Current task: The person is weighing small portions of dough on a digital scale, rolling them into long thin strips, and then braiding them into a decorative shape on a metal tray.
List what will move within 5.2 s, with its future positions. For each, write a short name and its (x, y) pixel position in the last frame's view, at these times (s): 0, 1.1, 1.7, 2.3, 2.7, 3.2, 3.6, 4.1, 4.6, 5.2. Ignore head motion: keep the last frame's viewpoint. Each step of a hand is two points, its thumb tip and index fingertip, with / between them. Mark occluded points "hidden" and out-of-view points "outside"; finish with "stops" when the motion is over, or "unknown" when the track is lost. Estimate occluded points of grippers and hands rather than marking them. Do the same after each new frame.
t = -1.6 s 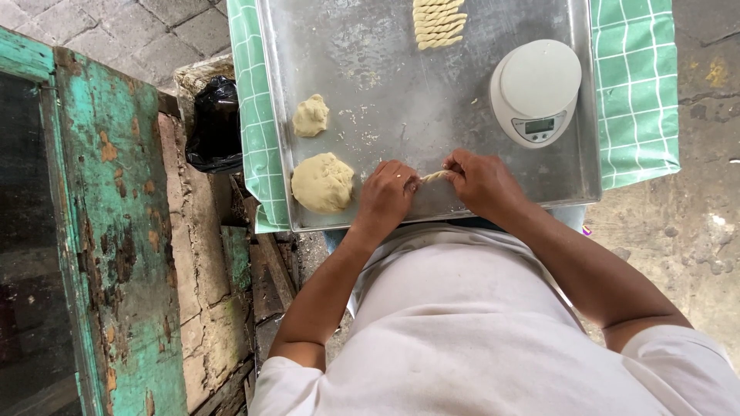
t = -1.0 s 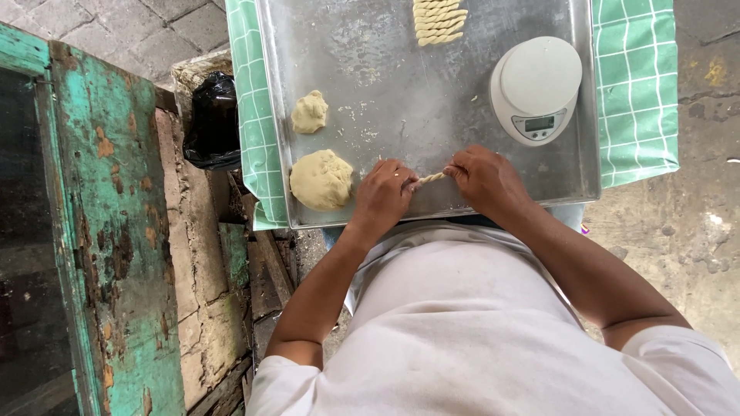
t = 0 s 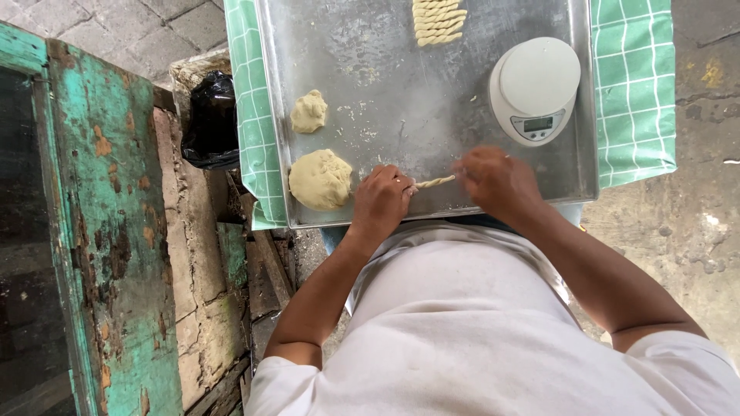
twisted dough strip: (434, 181) (441, 45) stops
small dough lump: (309, 112) (309, 112) (309, 112) (313, 109) (297, 99) (340, 162) (356, 171) (344, 170) (342, 169) (337, 155)
left hand: (412, 190)/(410, 186) (416, 50)/(416, 53) (414, 49)/(417, 43) (325, 117)/(310, 92) (303, 96)/(297, 81) (323, 120)/(333, 150) (364, 144)/(373, 174) (348, 141)/(359, 168) (345, 141)/(358, 166) (346, 126)/(357, 157)
right hand: (458, 178)/(462, 176) (462, 37)/(469, 42) (471, 33)/(469, 41) (414, 211)/(417, 202) (413, 208)/(416, 203) (415, 216)/(417, 214) (416, 214)/(421, 216) (404, 226)/(404, 229) (389, 248)/(394, 247) (352, 267)/(365, 260)

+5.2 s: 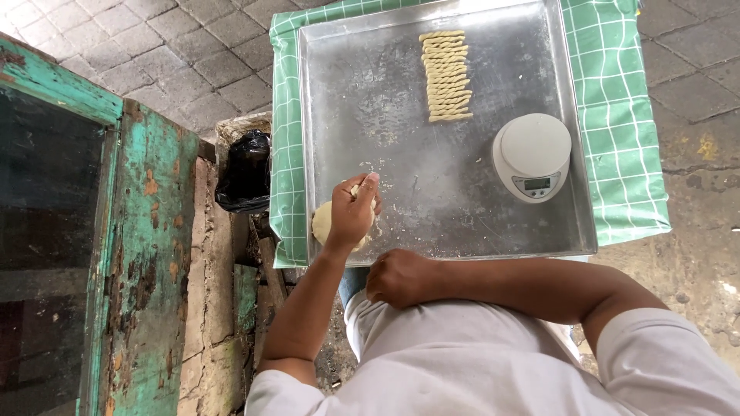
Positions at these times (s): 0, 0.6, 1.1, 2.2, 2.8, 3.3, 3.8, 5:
small dough lump: (361, 198) (367, 194) (369, 194) (407, 223) (344, 161) (338, 158) (342, 160) (347, 165)
tiny dough portion: hidden hidden hidden (419, 223) (449, 235) (492, 191) (539, 143) (539, 143)
left hand: (370, 175)/(378, 200) (380, 174)/(384, 202) (385, 174)/(390, 200) (414, 233)/(416, 185) (339, 167)/(344, 151) (342, 167)/(334, 150) (348, 166)/(341, 155) (361, 166)/(346, 160)
right hand: (367, 302)/(380, 296) (358, 303)/(371, 300) (364, 298)/(351, 310) (424, 226)/(418, 221) (454, 239)/(452, 232) (537, 140)/(539, 141) (455, 230)/(455, 221) (436, 251)/(436, 246)

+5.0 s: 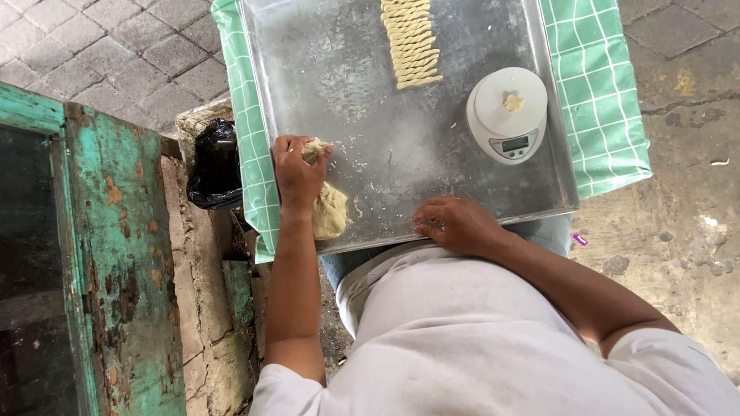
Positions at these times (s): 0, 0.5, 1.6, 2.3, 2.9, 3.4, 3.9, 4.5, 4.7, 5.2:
tiny dough portion: (512, 103) (509, 103) (424, 193) (418, 196) (415, 198) (421, 203) (416, 203) (415, 200) (413, 200) (417, 207)
left hand: (330, 148)/(312, 144) (317, 152)/(313, 148) (423, 196)/(427, 185) (417, 188)/(431, 190) (420, 191)/(424, 196) (420, 196)/(427, 202) (420, 197)/(420, 202) (419, 189)/(428, 192) (413, 189)/(427, 190) (420, 198)/(432, 202)
right hand: (417, 230)/(417, 225) (507, 111)/(508, 100) (431, 183)/(425, 179) (425, 196)/(419, 184) (416, 212)/(408, 178) (422, 196)/(417, 193) (413, 214)/(405, 189) (420, 202)/(417, 189) (416, 202)/(417, 188) (414, 209)/(412, 196)

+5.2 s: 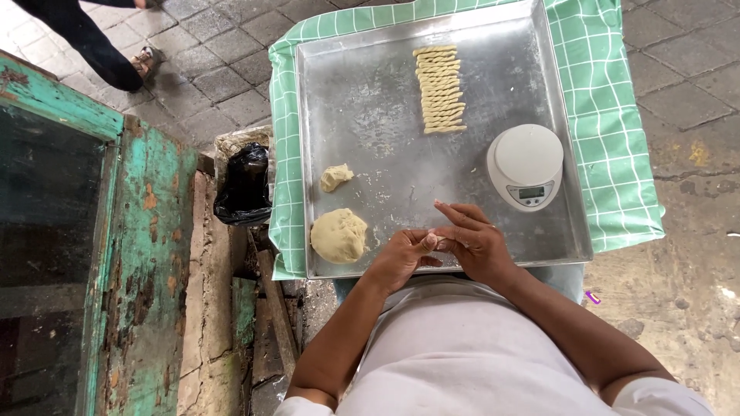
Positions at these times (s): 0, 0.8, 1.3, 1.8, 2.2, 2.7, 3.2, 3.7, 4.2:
left hand: (439, 232)/(450, 237) (437, 226)/(446, 233) (437, 231)/(439, 228) (437, 228)/(441, 230) (435, 219)/(449, 230) (349, 150)/(341, 131) (354, 152)/(348, 134) stops
right hand: (433, 242)/(432, 229) (439, 235)/(436, 227) (434, 237)/(429, 227) (438, 235)/(438, 228) (439, 230)/(433, 219) (401, 204)/(401, 174) (385, 207)/(385, 165) (363, 182)/(371, 141) (389, 223)/(397, 178)

